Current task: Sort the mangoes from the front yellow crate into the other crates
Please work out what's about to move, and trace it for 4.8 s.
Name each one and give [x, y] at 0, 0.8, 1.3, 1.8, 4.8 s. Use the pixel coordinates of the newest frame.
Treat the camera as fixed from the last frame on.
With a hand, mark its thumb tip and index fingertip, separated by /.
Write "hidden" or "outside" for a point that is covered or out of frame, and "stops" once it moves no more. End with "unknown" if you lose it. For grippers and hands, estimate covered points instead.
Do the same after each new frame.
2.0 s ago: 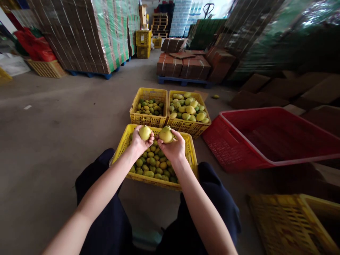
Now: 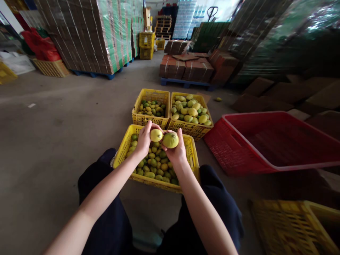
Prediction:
small yellow-green mango: [156, 135] [157, 141] [156, 188] hidden hidden
large yellow-green mango: [171, 140] [178, 139] [194, 152] [194, 171] hidden
left hand: [152, 120]/[158, 131] [157, 136]/[162, 138] [170, 183]/[167, 179] [149, 147]/[148, 147] [124, 147]/[122, 147]
right hand: [178, 125]/[169, 132] [181, 133]/[176, 133] [196, 143]/[194, 142] [193, 162]/[193, 164] unknown

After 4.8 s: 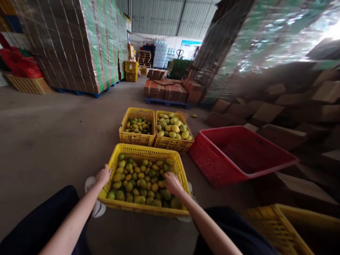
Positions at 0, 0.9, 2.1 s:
wide yellow crate of mangoes: [144, 180] [133, 173] [124, 169]
left hand: [110, 170]/[107, 170] [100, 161]/[95, 163] [149, 139]/[147, 137]

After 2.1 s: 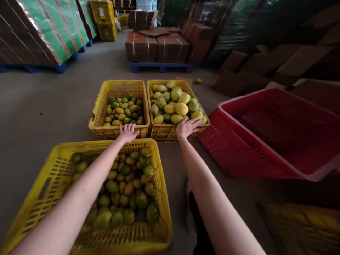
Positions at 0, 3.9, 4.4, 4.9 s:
yellow crate full of large mangoes: [175, 108] [167, 85] stops
empty yellow crate: [305, 232] outside outside outside
left hand: [139, 131]/[135, 125] [34, 198]/[42, 182] unknown
right hand: [188, 119]/[198, 119] outside outside outside

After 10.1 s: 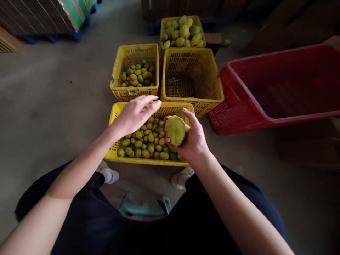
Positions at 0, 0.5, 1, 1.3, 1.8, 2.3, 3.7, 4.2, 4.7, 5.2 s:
large bumpy yellow-green mango: [175, 130] [191, 123] [184, 110] [173, 115] [166, 125] [155, 129] [141, 135] [153, 132] [154, 132] [156, 131]
small yellow-green mango: hidden hidden [156, 124] [127, 96] [138, 123] [131, 126] stops
right hand: [182, 108]/[164, 119] [200, 104]/[180, 112] [190, 97]/[179, 107] [173, 118]/[175, 115] [157, 134]/[171, 117] [148, 139]/[161, 119] [144, 127]/[142, 122] [158, 117]/[152, 125] unknown

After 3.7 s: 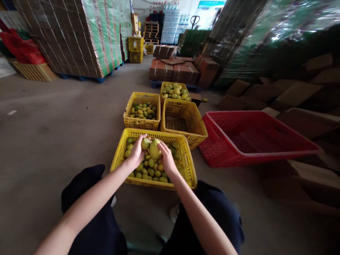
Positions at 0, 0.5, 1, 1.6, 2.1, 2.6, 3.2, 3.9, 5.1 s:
large bumpy yellow-green mango: [155, 149] [161, 150] [162, 150] [163, 149] [162, 149] [163, 157] [162, 156] [160, 150] [161, 149]
small yellow-green mango: [146, 144] [146, 145] [147, 144] [145, 145] [147, 145] [147, 150] [150, 152] [148, 147] [145, 142]
left hand: [144, 133]/[149, 135] [146, 137]/[147, 141] [144, 139]/[148, 141] [141, 139]/[146, 139] [144, 139]/[147, 138] [153, 138]/[154, 144] [151, 140]/[154, 142] [143, 138]/[150, 138] [143, 136]/[149, 138]
right hand: [159, 143]/[155, 141] [165, 139]/[161, 144] unknown

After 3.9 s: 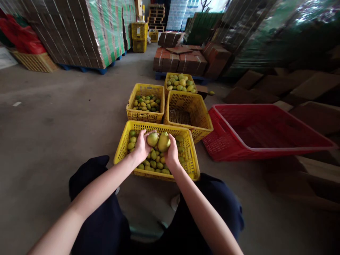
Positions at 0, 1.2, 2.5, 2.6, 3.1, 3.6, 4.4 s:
large bumpy yellow-green mango: [164, 142] [165, 141] [188, 150] [187, 150] [189, 126] [192, 105] hidden
small yellow-green mango: [152, 139] [149, 134] [152, 103] [152, 103] hidden hidden hidden
left hand: [146, 130]/[154, 130] [147, 128]/[153, 130] [135, 109]/[139, 111] [137, 113]/[140, 115] unknown
right hand: [169, 134]/[164, 135] [167, 136]/[163, 136] [192, 140]/[190, 141] [191, 140]/[188, 142] unknown

